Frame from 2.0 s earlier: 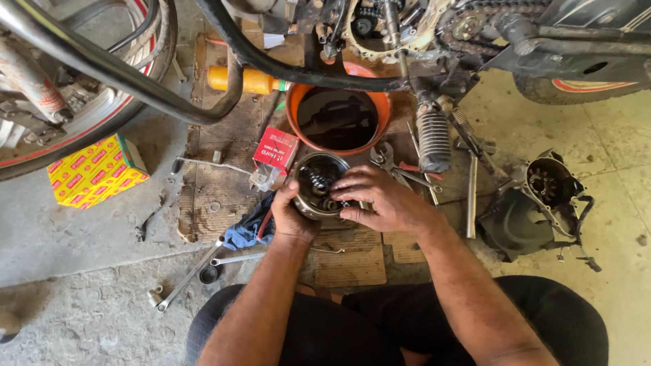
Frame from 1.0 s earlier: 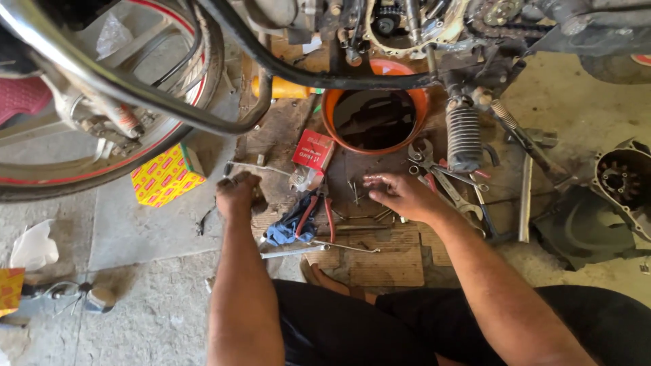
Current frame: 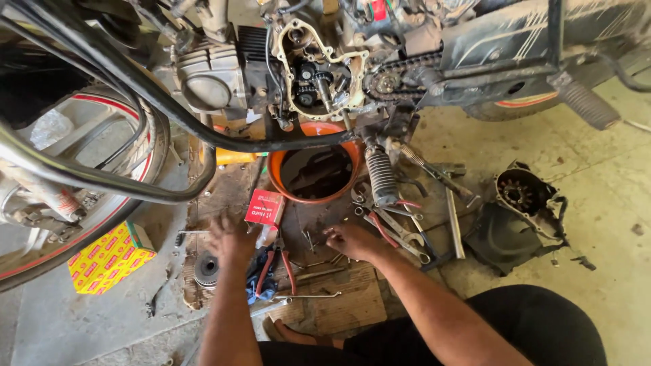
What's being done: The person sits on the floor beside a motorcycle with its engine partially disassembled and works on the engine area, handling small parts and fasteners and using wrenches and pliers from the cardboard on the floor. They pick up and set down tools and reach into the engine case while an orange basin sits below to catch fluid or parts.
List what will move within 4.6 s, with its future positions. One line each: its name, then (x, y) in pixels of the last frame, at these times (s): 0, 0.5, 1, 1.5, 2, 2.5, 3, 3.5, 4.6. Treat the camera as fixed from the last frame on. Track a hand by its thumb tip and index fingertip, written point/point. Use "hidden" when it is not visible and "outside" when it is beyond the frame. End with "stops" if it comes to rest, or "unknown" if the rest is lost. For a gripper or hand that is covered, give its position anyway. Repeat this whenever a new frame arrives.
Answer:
beige engine cover gasket: (356, 77) (356, 77) (356, 77) (356, 77) (356, 77) (356, 77) (356, 77) (345, 54) (346, 50)
black cable with connector: (271, 63) (271, 63) (279, 66) (292, 39) outside outside hidden hidden hidden
left hand: (264, 226)/(227, 206) (304, 234)/(285, 210) (272, 213)/(259, 196) (271, 210)/(258, 194) (275, 214)/(261, 196) (279, 214)/(265, 199) (280, 213)/(266, 202) (282, 216)/(271, 211) (284, 215)/(271, 203)
right hand: (328, 243)/(325, 234) (333, 224)/(331, 218) (274, 131)/(284, 120) (262, 98)/(267, 93) (232, 17)/outside (252, 35)/(254, 46) (237, 57)/(263, 28) (344, 62)/(337, 64) (344, 58)/(339, 59)

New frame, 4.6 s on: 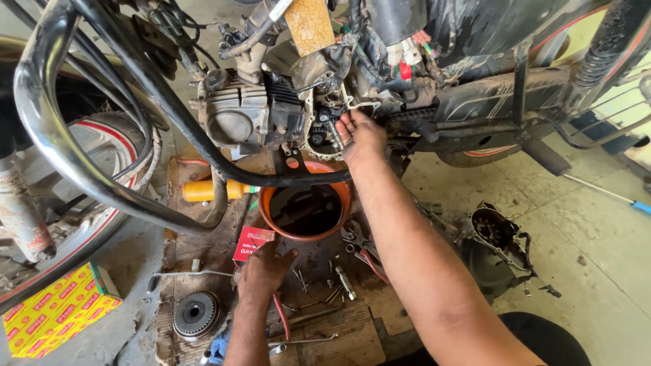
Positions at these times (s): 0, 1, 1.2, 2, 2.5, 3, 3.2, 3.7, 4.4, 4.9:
beige engine cover gasket: (354, 105) (343, 100) (310, 99) (368, 116) (368, 116) (368, 116) (368, 116) (353, 99) (332, 83) (351, 139)
right hand: (357, 111)/(352, 111) (345, 105)/(351, 93) (323, 75)/(325, 71) (321, 57)/(324, 46) (312, 63)/(328, 51) (309, 58)/(328, 50) (300, 69)/(325, 47) (363, 84)/(361, 74) (339, 86)/(342, 81) (352, 148)/(356, 143)

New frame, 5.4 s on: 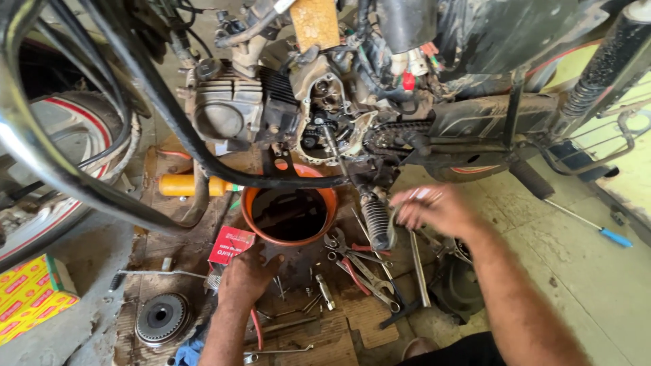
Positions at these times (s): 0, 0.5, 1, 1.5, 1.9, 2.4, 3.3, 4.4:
beige engine cover gasket: (395, 211) (364, 126) (363, 134) (359, 151) (369, 188) (531, 151) hidden hidden
right hand: (404, 207)/(393, 202) (366, 119)/(371, 99) (386, 150)/(379, 142) (372, 201)/(374, 195) (418, 198)/(412, 189) (592, 162)/(581, 160) (455, 199)/(453, 193) (316, 268)/(320, 268)

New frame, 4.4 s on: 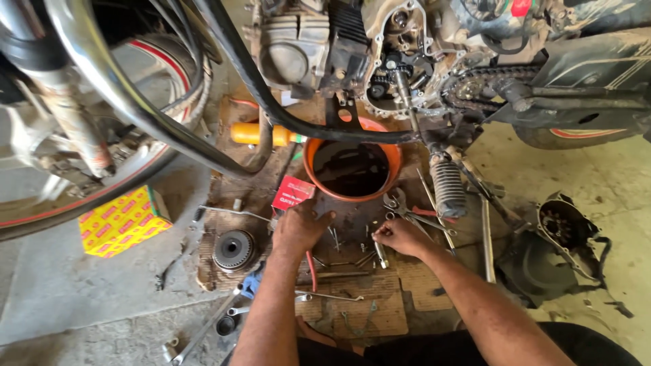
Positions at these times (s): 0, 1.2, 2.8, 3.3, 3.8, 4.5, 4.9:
right hand: (373, 239)/(378, 239) (545, 203)/(545, 178) (467, 235)/(475, 217) (414, 160)/(411, 154) unknown

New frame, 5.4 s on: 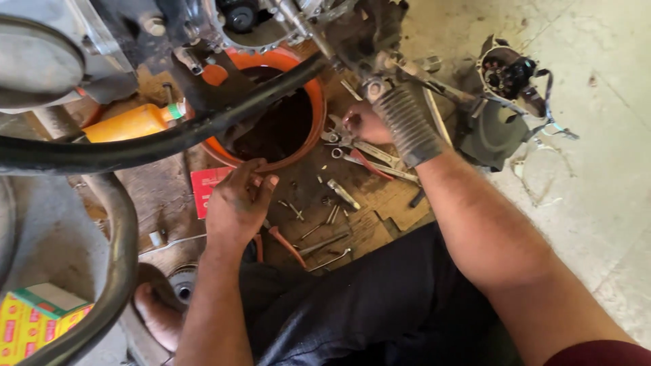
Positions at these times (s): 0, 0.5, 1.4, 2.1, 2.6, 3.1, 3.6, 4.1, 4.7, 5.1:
red-handled combination pliers: (358, 150) (358, 150) (369, 151) (382, 160) (404, 158) (428, 159) stops
small thin wrench: hidden hidden hidden hidden hidden hidden hidden hidden (279, 160) (111, 154)
left hand: (275, 181)/(262, 162) (274, 176)/(259, 164) (255, 159)/(265, 171) (265, 169)/(267, 181) (265, 180)/(256, 181) (256, 183)/(249, 183) (269, 176)/(261, 177) (281, 179)/(269, 181) (285, 180)/(281, 145) (133, 151)/(122, 142)
right hand: (353, 125)/(347, 120) (370, 147)/(372, 124) (348, 145)/(358, 124) (369, 155)/(387, 150) (386, 151)/(395, 151) (389, 157)/(393, 157) (377, 160)/(379, 155) (383, 157)/(384, 153) (293, 160)/(295, 158) (275, 143)/(270, 136)

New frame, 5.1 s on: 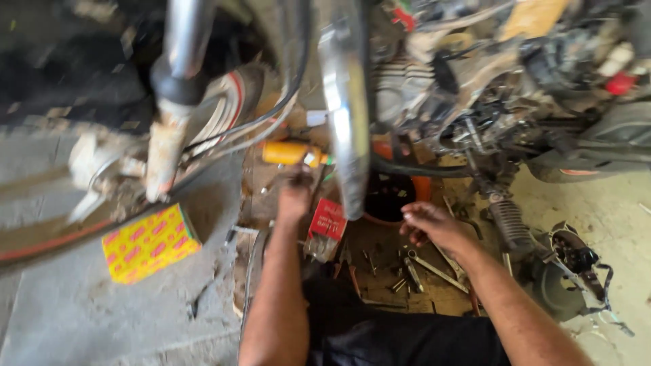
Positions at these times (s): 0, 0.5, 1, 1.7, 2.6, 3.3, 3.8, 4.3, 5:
small thin wrench: (300, 170) (319, 112) (312, 138) (317, 123) hidden (335, 109) (291, 135) (336, 113) (320, 109)
left hand: (312, 175)/(311, 166) (321, 117)/(323, 99) (314, 149)/(316, 147) (327, 121)/(323, 134) (326, 124)/(328, 116) (341, 121)/(338, 110) (301, 138)/(301, 139) (339, 135)/(338, 143) (321, 125)/(326, 113)
right hand: (411, 215)/(404, 209) (407, 226)/(401, 221) (404, 230)/(399, 224) (303, 167)/(288, 173) (316, 222)/(312, 212) (359, 219)/(352, 208) (359, 219)/(351, 210) (362, 215)/(355, 208) (364, 213)/(358, 205)

